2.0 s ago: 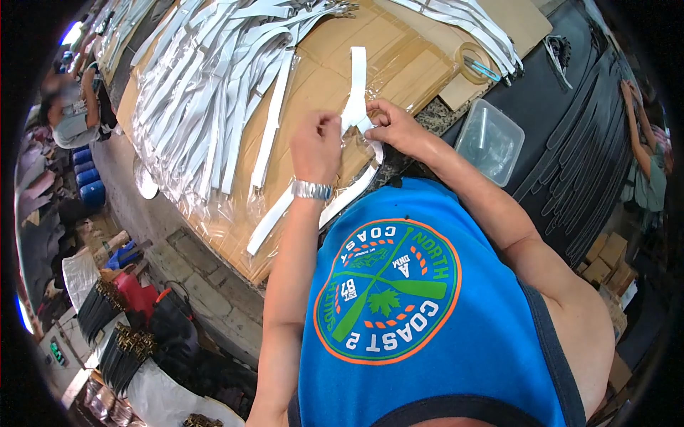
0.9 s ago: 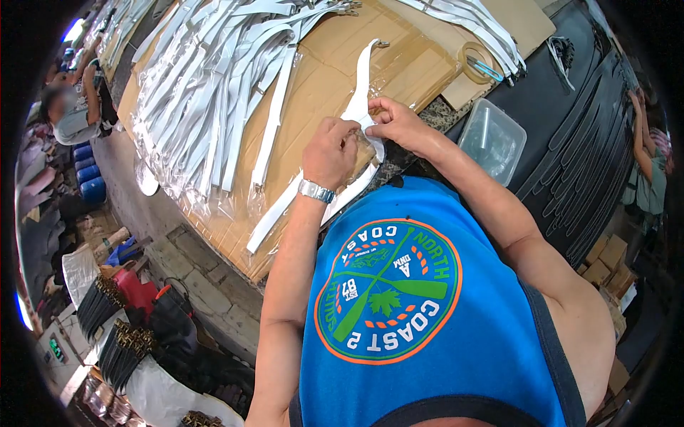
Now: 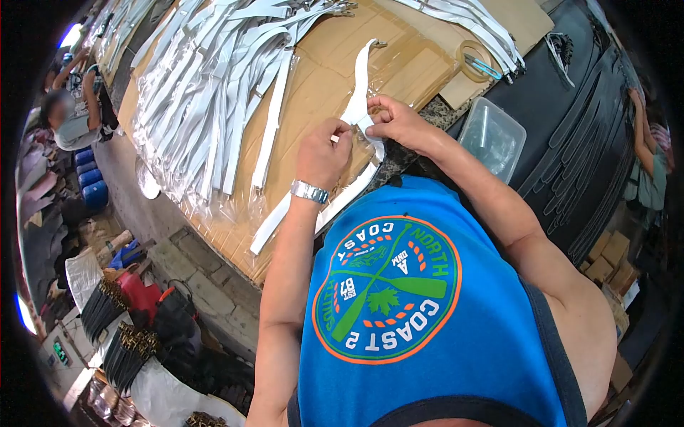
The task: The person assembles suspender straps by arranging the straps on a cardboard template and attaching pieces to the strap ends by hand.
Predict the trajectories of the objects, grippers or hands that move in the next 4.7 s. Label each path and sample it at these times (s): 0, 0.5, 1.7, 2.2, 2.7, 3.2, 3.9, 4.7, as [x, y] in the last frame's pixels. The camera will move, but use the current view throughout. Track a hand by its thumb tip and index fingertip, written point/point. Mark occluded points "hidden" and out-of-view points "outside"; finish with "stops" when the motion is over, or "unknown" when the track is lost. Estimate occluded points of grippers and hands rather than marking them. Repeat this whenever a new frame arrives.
left hand: [349, 136]/[345, 132] [369, 142]/[365, 142] [370, 142]/[365, 139] [370, 142]/[370, 141] [378, 135]/[372, 146] [378, 130]/[371, 140] [351, 113]/[347, 108] [356, 123]/[355, 117]
right hand: [367, 131]/[361, 108] [376, 126]/[371, 99] [367, 121]/[372, 124] [369, 127]/[370, 125] [372, 116]/[375, 115] [371, 117]/[373, 106] [368, 125]/[369, 94] [369, 123]/[372, 89]

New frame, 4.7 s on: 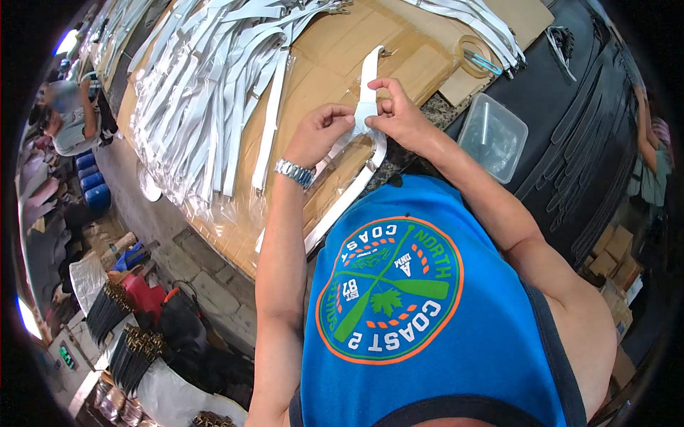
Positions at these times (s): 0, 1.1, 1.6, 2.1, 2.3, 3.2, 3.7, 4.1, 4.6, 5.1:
white Y-shaped suspenders: [366, 114] [349, 127] [345, 128] [349, 140] [350, 139] [362, 131] [358, 129] [362, 126] [358, 132] [356, 133]
left hand: [354, 122]/[354, 117] [342, 129]/[343, 127] [341, 130]/[340, 129] [348, 141]/[348, 138] [348, 141]/[350, 139] [358, 148]/[348, 132] [353, 145]/[348, 132] [355, 138]/[346, 126] [352, 138]/[341, 133] [349, 140]/[339, 137]
right hand: [368, 122]/[370, 88] [361, 132]/[356, 114] [356, 137]/[356, 132] [355, 140]/[358, 134] [356, 140]/[361, 135] [363, 136]/[358, 121] [359, 135]/[353, 114] [361, 135]/[363, 117] [522, 127]/[520, 122] [513, 118]/[514, 116]

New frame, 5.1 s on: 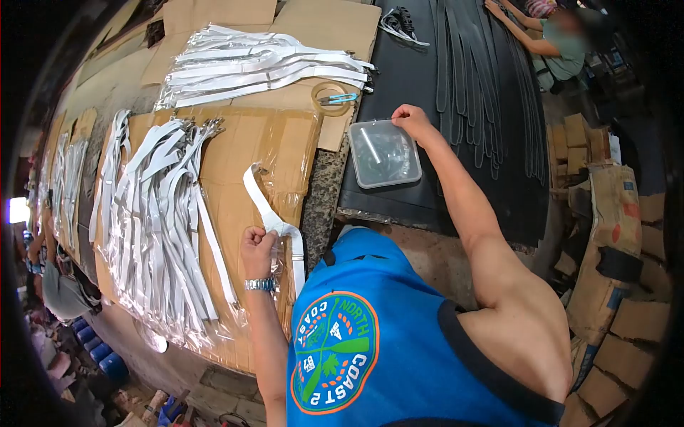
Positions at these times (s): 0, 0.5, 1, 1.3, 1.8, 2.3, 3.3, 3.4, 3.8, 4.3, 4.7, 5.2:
white Y-shaped suspenders: [274, 223] [273, 225] [266, 225] [265, 224] [272, 221] [274, 221] [257, 233] [255, 235] [254, 214] [259, 205] [257, 203] [257, 198]
left hand: [272, 231]/[263, 234] [271, 233]/[261, 236] [270, 233]/[259, 240] [271, 232]/[260, 239] [277, 231]/[266, 237] [276, 236]/[265, 236] [255, 237]/[247, 228] [249, 236]/[243, 226] [306, 303]/[266, 296] [301, 314]/[273, 303] [264, 321]/[263, 312] [233, 285]/[228, 283]
right hand: [393, 122]/[393, 119] [401, 113]/[401, 112] [276, 231]/[275, 214] [275, 229]/[275, 213] [281, 225]/[278, 208] [279, 228]/[273, 198] [272, 230]/[255, 232] [266, 225]/[253, 228] [261, 206]/[258, 205] [262, 203]/[260, 191] [253, 195]/[261, 178] [257, 181]/[250, 172]

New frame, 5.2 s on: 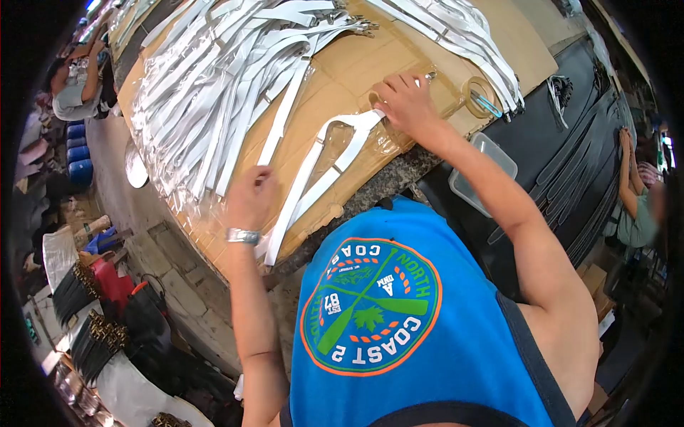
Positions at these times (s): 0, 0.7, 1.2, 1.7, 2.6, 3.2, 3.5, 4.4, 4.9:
left hand: [278, 181]/[270, 174] [362, 140]/[358, 135] [366, 142]/[363, 141] [367, 143]/[366, 143] [369, 144]/[365, 144] [365, 144]/[364, 145] [367, 145]/[366, 146] [358, 117]/[354, 105] [357, 122]/[357, 119]
right hand: [378, 107]/[380, 95] [372, 131]/[371, 115] [370, 128]/[372, 131] [367, 128]/[373, 133] [373, 132]/[381, 132] [377, 134]/[380, 128] [371, 135]/[373, 141] [373, 122]/[376, 124] [374, 122]/[377, 122]

